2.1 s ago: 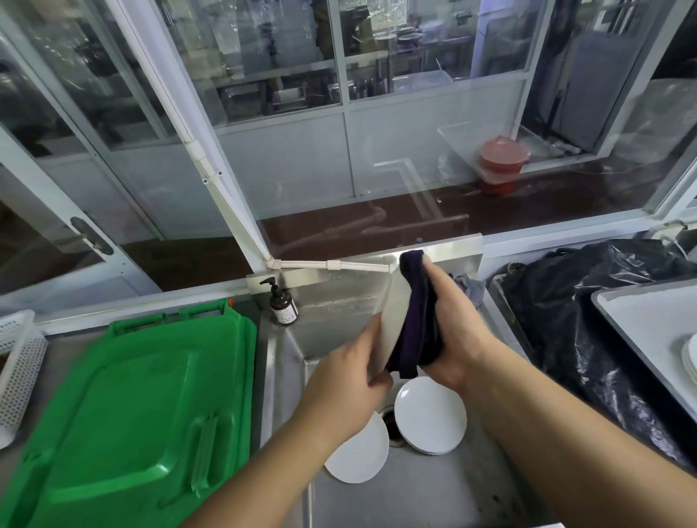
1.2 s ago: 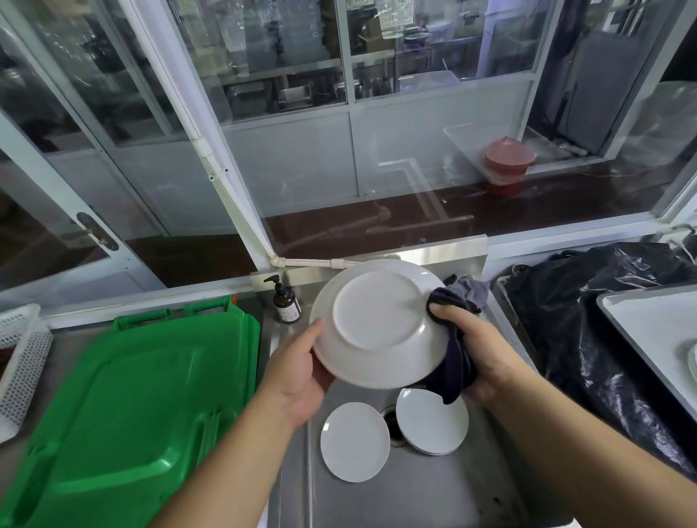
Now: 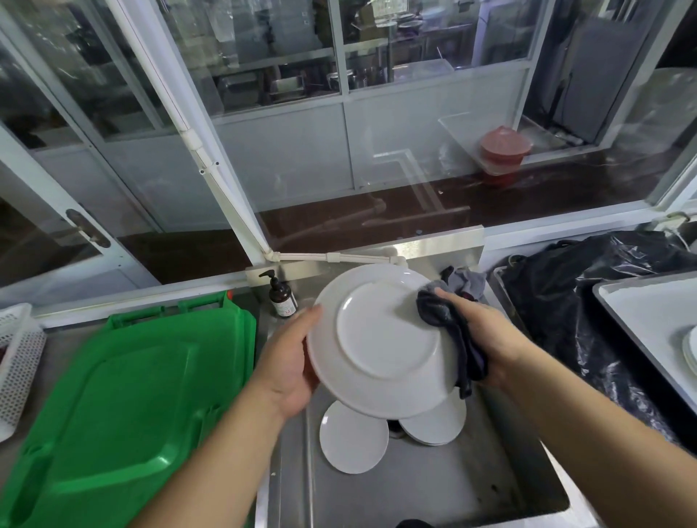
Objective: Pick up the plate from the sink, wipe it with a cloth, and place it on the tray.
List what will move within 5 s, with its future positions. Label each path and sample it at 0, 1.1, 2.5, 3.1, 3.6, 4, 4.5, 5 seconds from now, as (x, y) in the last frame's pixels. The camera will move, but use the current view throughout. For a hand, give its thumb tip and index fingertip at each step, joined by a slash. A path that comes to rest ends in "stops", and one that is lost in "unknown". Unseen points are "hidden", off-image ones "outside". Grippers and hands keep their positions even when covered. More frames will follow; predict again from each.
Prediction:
white round plate: (382, 341) (382, 324) (379, 330) (380, 315) (376, 303) (371, 277) (382, 313) (370, 294)
dark gray and purple cloth: (454, 332) (454, 318) (451, 321) (443, 332) (431, 328) (407, 322) (390, 258) (411, 294)
left hand: (326, 308)/(340, 306) (337, 295)/(339, 287) (318, 295)/(342, 292) (345, 313)/(349, 300) (338, 302)/(347, 287) (361, 293)/(371, 284) (360, 299)/(379, 287) (356, 297)/(368, 293)
right hand: (432, 291)/(417, 305) (439, 273)/(431, 280) (429, 271)/(418, 287) (431, 284)/(423, 298) (439, 277)/(431, 301) (413, 299)/(433, 285) (379, 270)/(377, 230) (407, 274)/(401, 274)

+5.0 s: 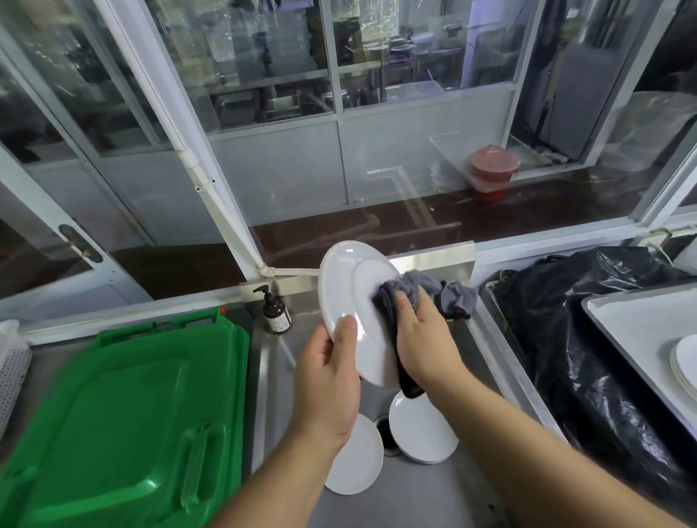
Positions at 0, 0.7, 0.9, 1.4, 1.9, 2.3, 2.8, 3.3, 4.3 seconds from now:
white round plate: (363, 310) (410, 354) (395, 329) (396, 313) (387, 314) (388, 325) (395, 351) (430, 387) outside
dark gray and purple cloth: (403, 310) (384, 274) (410, 290) (415, 328) (435, 337) (459, 343) (473, 379) (521, 437) hidden
left hand: (349, 314)/(361, 310) (384, 337)/(395, 358) (387, 338)/(388, 374) (391, 369)/(392, 359) (388, 378)/(407, 338) (333, 325)/(312, 298) (333, 351)/(347, 357) (360, 377)/(379, 374) outside
right hand: (399, 290)/(393, 290) (385, 257)/(374, 257) (415, 246)/(395, 246) (414, 286)/(409, 294) (421, 290)/(418, 302) (437, 310)/(433, 315) (445, 317)/(452, 341) (495, 369)/(495, 382) unknown

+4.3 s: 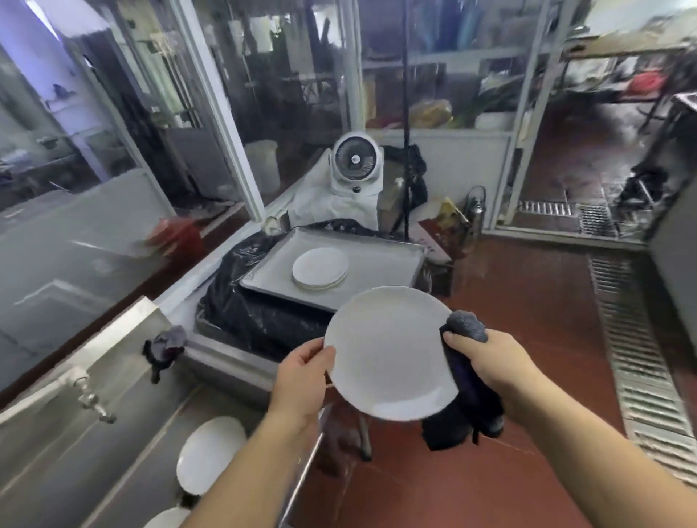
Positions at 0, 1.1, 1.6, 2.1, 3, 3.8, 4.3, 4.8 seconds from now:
white round plate: (393, 353) (562, 273) (523, 233) (459, 222) (365, 251) (328, 265) stops
dark gray and purple cloth: (465, 383) (632, 297) (575, 240) (499, 212) (392, 229) (354, 247) (353, 245) (367, 239)
left hand: (332, 352)/(341, 341) (521, 243)/(532, 238) (492, 213)/(500, 205) (443, 220)/(444, 212) (350, 262)/(349, 254) (310, 275)/(313, 279) stops
right hand: (443, 335)/(449, 345) (616, 264)/(619, 272) (562, 218)/(566, 227) (481, 202)/(486, 204) (375, 229)/(381, 228) (336, 247)/(343, 244) (336, 247)/(342, 242) (352, 237)/(358, 235)

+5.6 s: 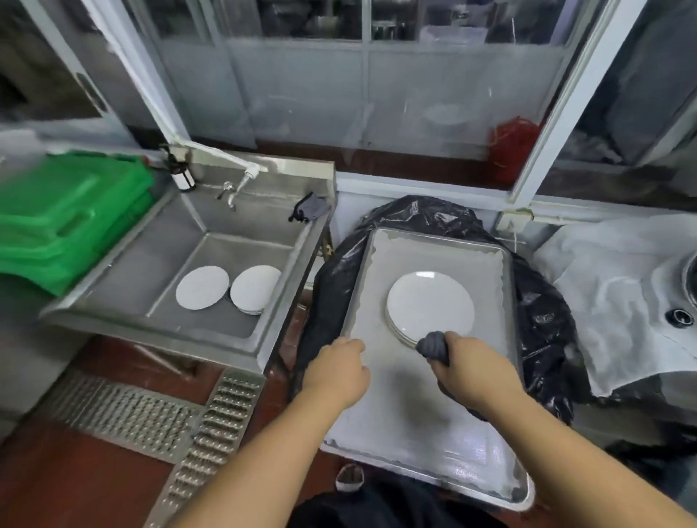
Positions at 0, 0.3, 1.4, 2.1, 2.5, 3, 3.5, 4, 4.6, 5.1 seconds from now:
white round plate: (203, 287) (203, 287) (203, 287) (203, 287) (203, 287) (203, 287) (203, 287) (203, 287) (200, 290) (179, 281)
dark gray and purple cloth: (433, 348) (396, 386) outside outside outside (83, 281) (161, 275) (189, 299) (197, 308) (176, 298)
left hand: (361, 363)/(361, 343) (331, 433)/(331, 409) outside outside outside (36, 299)/(50, 295) (125, 281)/(134, 282) (166, 297)/(166, 300) (179, 303)/(179, 303) (164, 285)/(166, 284)
right hand: (434, 349)/(442, 352) (397, 390)/(389, 381) outside outside outside (86, 265)/(81, 271) (168, 257)/(166, 270) (199, 287)/(194, 299) (212, 295)/(208, 302) (194, 282)/(192, 291)

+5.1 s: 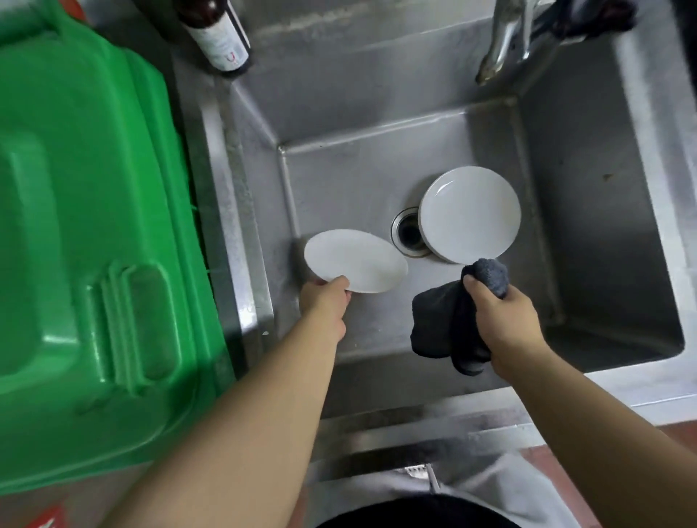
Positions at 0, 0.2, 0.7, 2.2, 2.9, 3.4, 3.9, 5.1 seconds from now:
white round plate: (355, 260) (345, 279) (389, 286) hidden hidden outside hidden hidden
dark gray and purple cloth: (455, 318) (465, 331) (580, 300) hidden hidden hidden hidden hidden
left hand: (345, 283)/(337, 275) (340, 306)/(331, 291) (374, 358)/(361, 320) unknown
right hand: (468, 274)/(470, 291) (486, 278)/(489, 296) (632, 229)/(588, 219) unknown

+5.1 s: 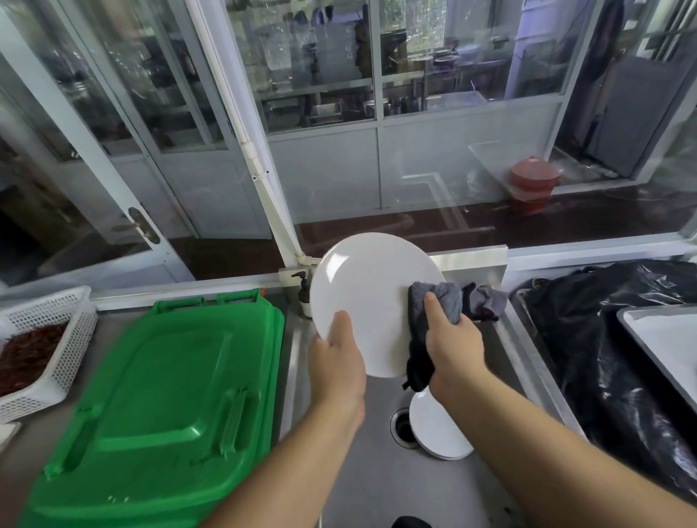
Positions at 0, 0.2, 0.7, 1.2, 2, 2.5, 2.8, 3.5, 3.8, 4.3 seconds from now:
white round plate: (377, 305) (383, 303) (383, 313) (385, 311) (380, 315) (384, 323) (373, 297) (377, 293) (391, 312) (391, 304)
dark gray and purple cloth: (428, 327) (438, 315) (435, 289) (441, 313) (431, 331) (429, 287) (420, 325) (406, 316) (394, 286) (409, 300)
left hand: (343, 313)/(356, 316) (356, 324)/(357, 317) (336, 298)/(346, 308) (356, 331)/(360, 327) (347, 322)/(357, 323) (338, 296)/(348, 307) (328, 302)/(337, 308) (368, 323)/(354, 276) (384, 331)/(371, 285) (400, 356)/(386, 281)
right hand: (427, 293)/(426, 307) (434, 282)/(433, 292) (426, 264)/(431, 281) (434, 281)/(435, 298) (426, 297)/(425, 313) (416, 272)/(427, 282) (419, 293)/(419, 310) (389, 320)/(393, 286) (383, 302)/(383, 262) (407, 265)/(385, 281)

